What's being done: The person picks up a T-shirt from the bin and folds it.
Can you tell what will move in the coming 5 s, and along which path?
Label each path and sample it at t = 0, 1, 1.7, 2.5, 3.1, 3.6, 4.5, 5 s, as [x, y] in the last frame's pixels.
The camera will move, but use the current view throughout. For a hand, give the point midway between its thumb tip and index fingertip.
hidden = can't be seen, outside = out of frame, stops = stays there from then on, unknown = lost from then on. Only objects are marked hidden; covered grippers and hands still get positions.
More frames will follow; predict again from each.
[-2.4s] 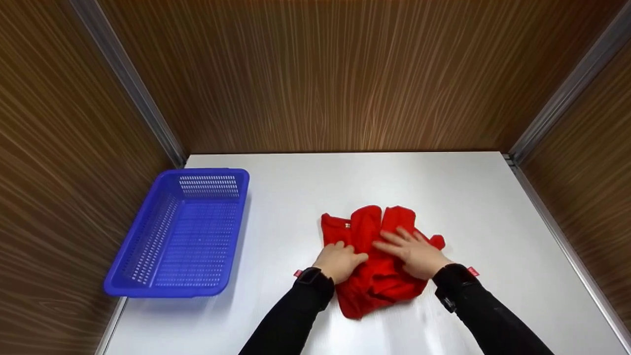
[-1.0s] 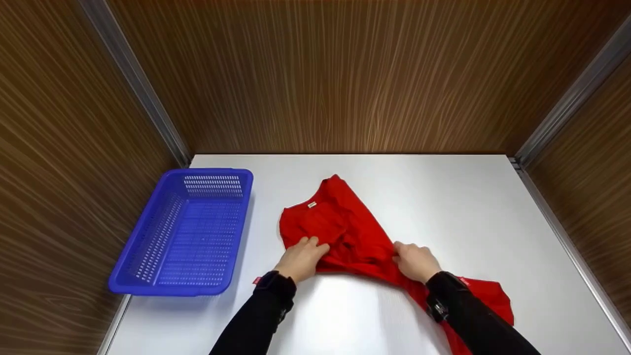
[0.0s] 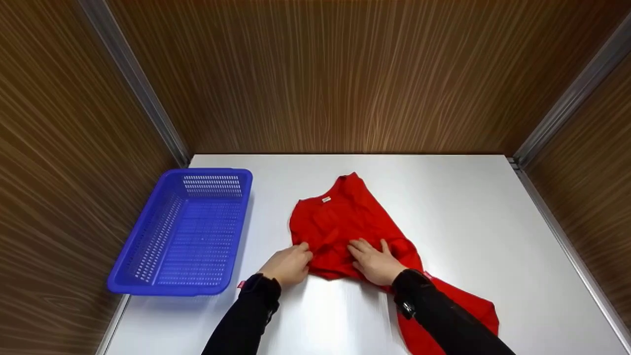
red T-shirt: [363, 245] [371, 239] [367, 241] [355, 235] [349, 235] [348, 239] [347, 248] [351, 254]
left hand: [311, 264] [297, 234] [296, 241] [328, 255] [320, 244] [361, 295] [316, 296] [301, 291]

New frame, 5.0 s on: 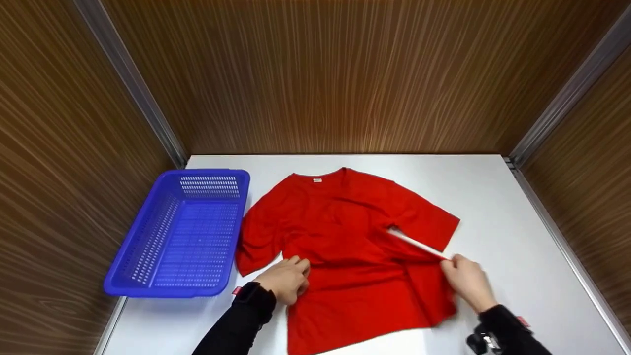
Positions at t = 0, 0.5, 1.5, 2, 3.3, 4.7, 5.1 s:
red T-shirt: [349, 254] [351, 260] [384, 252] [377, 246] [386, 249] [376, 232] [375, 232]
left hand: [299, 292] [303, 276] [332, 255] [319, 250] [327, 266] [287, 284] [282, 261]
right hand: [452, 267] [459, 274] [436, 252] [427, 240] [422, 245] [447, 299] [476, 289]

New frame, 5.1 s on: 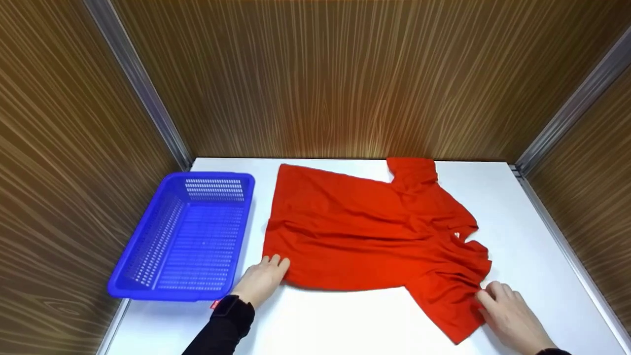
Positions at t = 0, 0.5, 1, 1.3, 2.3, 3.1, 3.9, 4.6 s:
left hand: [285, 266] [284, 266] [281, 255] [278, 249] [268, 243] [274, 237] [276, 228] [307, 251]
right hand: [481, 299] [495, 312] [513, 273] [536, 262] [546, 249] [510, 203] [497, 205] unknown

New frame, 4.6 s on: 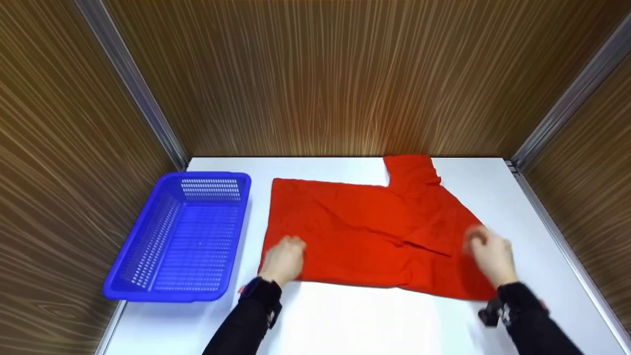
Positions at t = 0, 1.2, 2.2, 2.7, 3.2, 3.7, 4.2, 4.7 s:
red T-shirt: [381, 237] [376, 237] [377, 249] [375, 252] [372, 266] [370, 267] [369, 273] [369, 275]
left hand: [304, 249] [304, 274] [302, 279] [301, 286] [301, 270] [287, 235] [283, 244] [284, 240]

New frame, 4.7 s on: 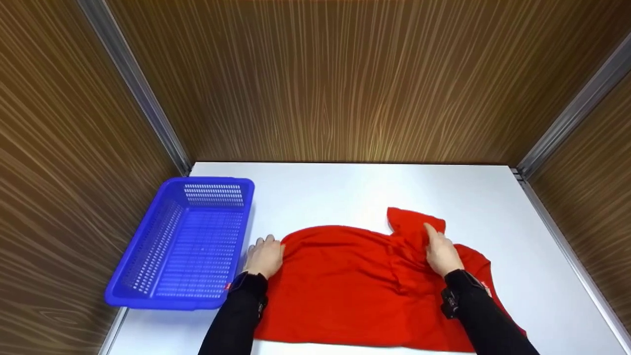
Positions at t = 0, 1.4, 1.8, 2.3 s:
left hand: [287, 247] [292, 250] [280, 235] unknown
right hand: [431, 234] [438, 240] [447, 216] unknown

